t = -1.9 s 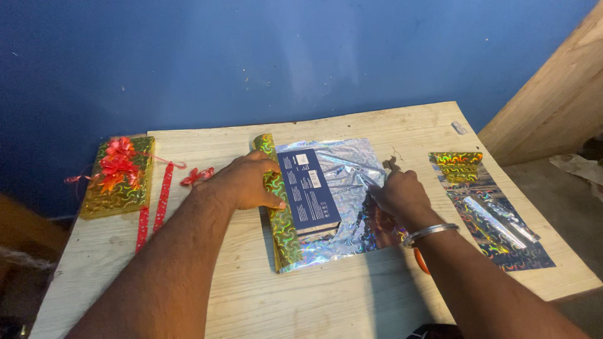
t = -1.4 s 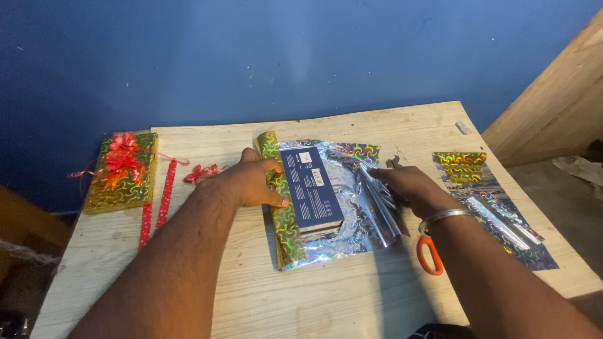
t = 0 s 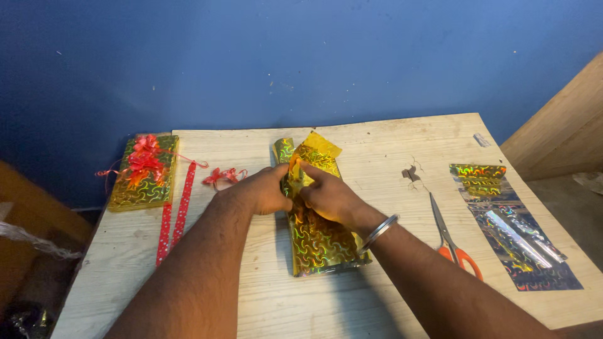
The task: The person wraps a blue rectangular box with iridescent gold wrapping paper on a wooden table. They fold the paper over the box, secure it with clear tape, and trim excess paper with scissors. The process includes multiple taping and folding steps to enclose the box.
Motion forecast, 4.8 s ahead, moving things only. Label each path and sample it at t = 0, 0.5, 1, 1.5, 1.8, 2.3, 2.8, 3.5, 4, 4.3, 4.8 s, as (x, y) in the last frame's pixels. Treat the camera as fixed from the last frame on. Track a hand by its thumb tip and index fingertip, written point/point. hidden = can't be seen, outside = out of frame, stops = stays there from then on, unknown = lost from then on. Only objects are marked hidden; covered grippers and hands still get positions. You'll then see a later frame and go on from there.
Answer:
iridescent gold wrapping paper sheet: (320, 215) (324, 213) (342, 212) (349, 212) (349, 210) (351, 210) (353, 209) (349, 208) (334, 202) (334, 207) (333, 210)
blue rectangular box: (326, 198) (326, 198) (326, 198) (337, 197) (338, 195) stops
left hand: (290, 208)/(288, 165) (295, 210)/(294, 168) (319, 207)/(304, 168) (320, 192)/(314, 166) (327, 199)/(320, 168) (332, 198)/(322, 167) (322, 197)/(318, 174) (321, 223)/(318, 173) (319, 222)/(314, 173) (317, 219)/(306, 159) (316, 193)/(310, 153)
right hand: (303, 193)/(301, 164) (332, 161)/(336, 165) (396, 131)/(385, 145) (348, 193)/(361, 172) (349, 208)/(354, 178) (374, 188)/(390, 175) (393, 196)/(409, 203) (387, 175)/(385, 180) (334, 173)/(338, 144) (315, 185)/(321, 159) (324, 181)/(310, 157)

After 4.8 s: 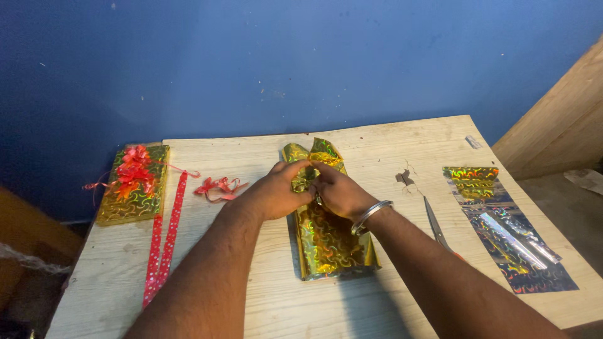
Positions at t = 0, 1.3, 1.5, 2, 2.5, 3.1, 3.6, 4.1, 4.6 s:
iridescent gold wrapping paper sheet: (328, 217) (322, 215) (320, 215) (319, 215) (327, 214) (357, 212) (368, 220) stops
roll of clear tape: hidden hidden hidden hidden hidden hidden (283, 185) (308, 172) (327, 159)
left hand: (311, 199)/(303, 158) (298, 213)/(290, 167) (297, 214)/(289, 168) (298, 216)/(290, 166) (301, 218)/(291, 168) (300, 218)/(292, 170) (295, 170)/(296, 150) (308, 162)/(315, 146) (312, 145)/(322, 144)
right hand: (318, 187)/(304, 163) (317, 204)/(313, 177) (314, 204)/(309, 177) (311, 206)/(309, 176) (309, 206)/(327, 160) (418, 153)/(423, 145) (321, 192)/(317, 173) (318, 176)/(312, 168) (340, 165)/(325, 156)

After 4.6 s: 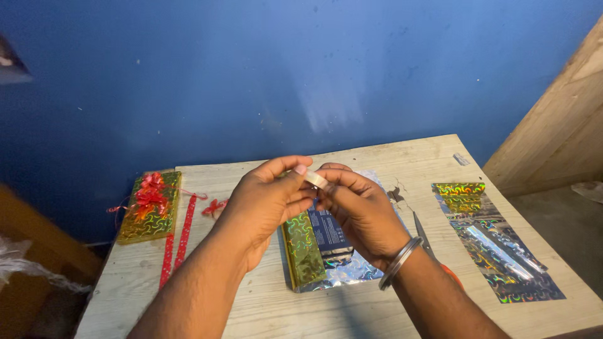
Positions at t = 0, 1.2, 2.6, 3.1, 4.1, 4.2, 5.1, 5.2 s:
roll of clear tape: (315, 180) (318, 179) (321, 182) (325, 179) (329, 168) (330, 171) stops
left hand: (300, 169)/(311, 167) (298, 164)/(318, 172) (308, 182)/(311, 182) (318, 184)/(318, 188) (313, 177)/(310, 162) (315, 171)/(312, 167) (298, 161)/(300, 166) (312, 167)/(312, 168)
right hand: (326, 185)/(313, 177) (332, 188)/(315, 185) (334, 189)/(323, 177) (338, 183)/(327, 170) (340, 178)/(337, 167) (338, 180)/(337, 169) (345, 181)/(342, 172) (342, 184)/(339, 175)

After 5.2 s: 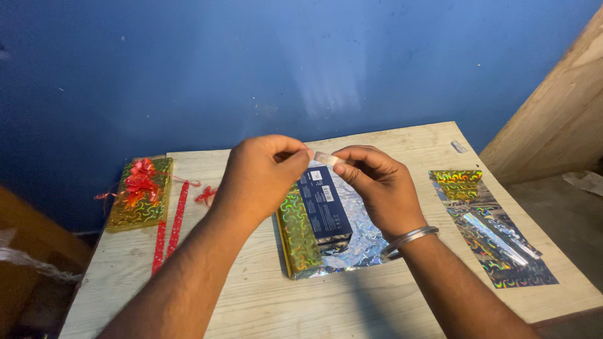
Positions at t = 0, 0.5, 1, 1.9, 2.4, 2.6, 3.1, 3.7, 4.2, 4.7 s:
roll of clear tape: (327, 159) (327, 168) (331, 174) (333, 180) (329, 194) (327, 204) (333, 204) (332, 215) (330, 224) (328, 225)
left hand: (307, 152)/(308, 154) (311, 167)/(306, 166) (304, 169)/(302, 170) (315, 176)/(313, 172) (307, 194)/(306, 194) (303, 204)/(300, 202) (299, 230)/(305, 214) (311, 236)/(311, 212) (312, 236)/(314, 212) (319, 230)/(316, 213)
right hand: (338, 170)/(335, 160) (332, 176)/(329, 167) (347, 167)/(339, 153) (345, 171)/(332, 163) (341, 187)/(327, 187) (329, 212)/(323, 203) (339, 203)/(334, 203) (334, 216)/(332, 219) (334, 227)/(330, 220) (332, 228)/(328, 222)

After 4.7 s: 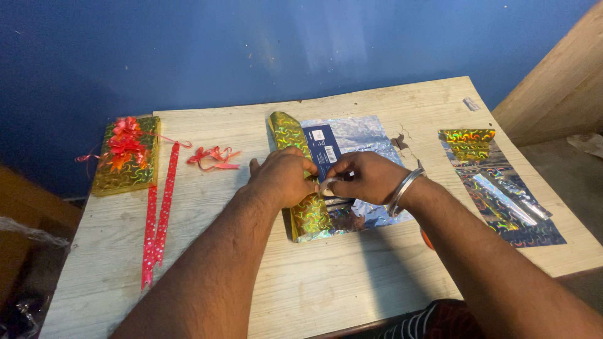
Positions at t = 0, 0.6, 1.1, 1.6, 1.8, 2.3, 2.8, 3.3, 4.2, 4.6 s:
left hand: (319, 192)/(315, 175) (314, 198)/(315, 174) (312, 198)/(318, 175) (319, 200)/(319, 176) (318, 202)/(320, 176) (318, 206)/(315, 171) (318, 201)/(319, 172) (320, 198)/(320, 171) (319, 202)/(322, 168) (322, 197)/(324, 167)

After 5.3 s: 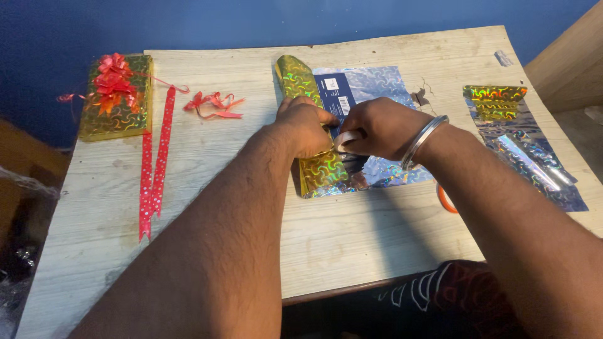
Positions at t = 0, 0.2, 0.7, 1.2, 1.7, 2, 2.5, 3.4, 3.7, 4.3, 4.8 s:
iridescent gold wrapping paper sheet: (351, 129) (351, 128) (353, 128) (351, 130) (350, 129) (351, 129) (351, 129) (347, 131) (343, 132) (336, 119) (340, 114)
blue rectangular box: (337, 114) (337, 114) (337, 114) (337, 114) (337, 114) (337, 114) (337, 114) (337, 114) (332, 118) (328, 104) (328, 101)
roll of clear tape: (348, 141) (351, 140) (351, 142) (351, 143) (355, 142) (355, 142) (354, 143) (349, 144) (340, 143) (351, 128) (351, 128)
left hand: (331, 148)/(337, 122) (327, 144)/(338, 121) (338, 156)/(339, 123) (337, 159)/(340, 123) (335, 154)/(340, 120) (339, 156)/(339, 121) (341, 158)/(324, 113) (328, 137)/(312, 133) (314, 120)/(301, 122) (337, 145)/(301, 131) (340, 138)/(288, 129)
right hand: (347, 149)/(347, 138) (350, 148)/(350, 136) (357, 150)/(351, 138) (355, 153)/(355, 140) (361, 150)/(361, 137) (362, 151)/(364, 136) (355, 156)/(348, 134) (355, 165)/(349, 113) (351, 128)/(364, 100) (371, 93)/(359, 95) (445, 176)/(463, 177)

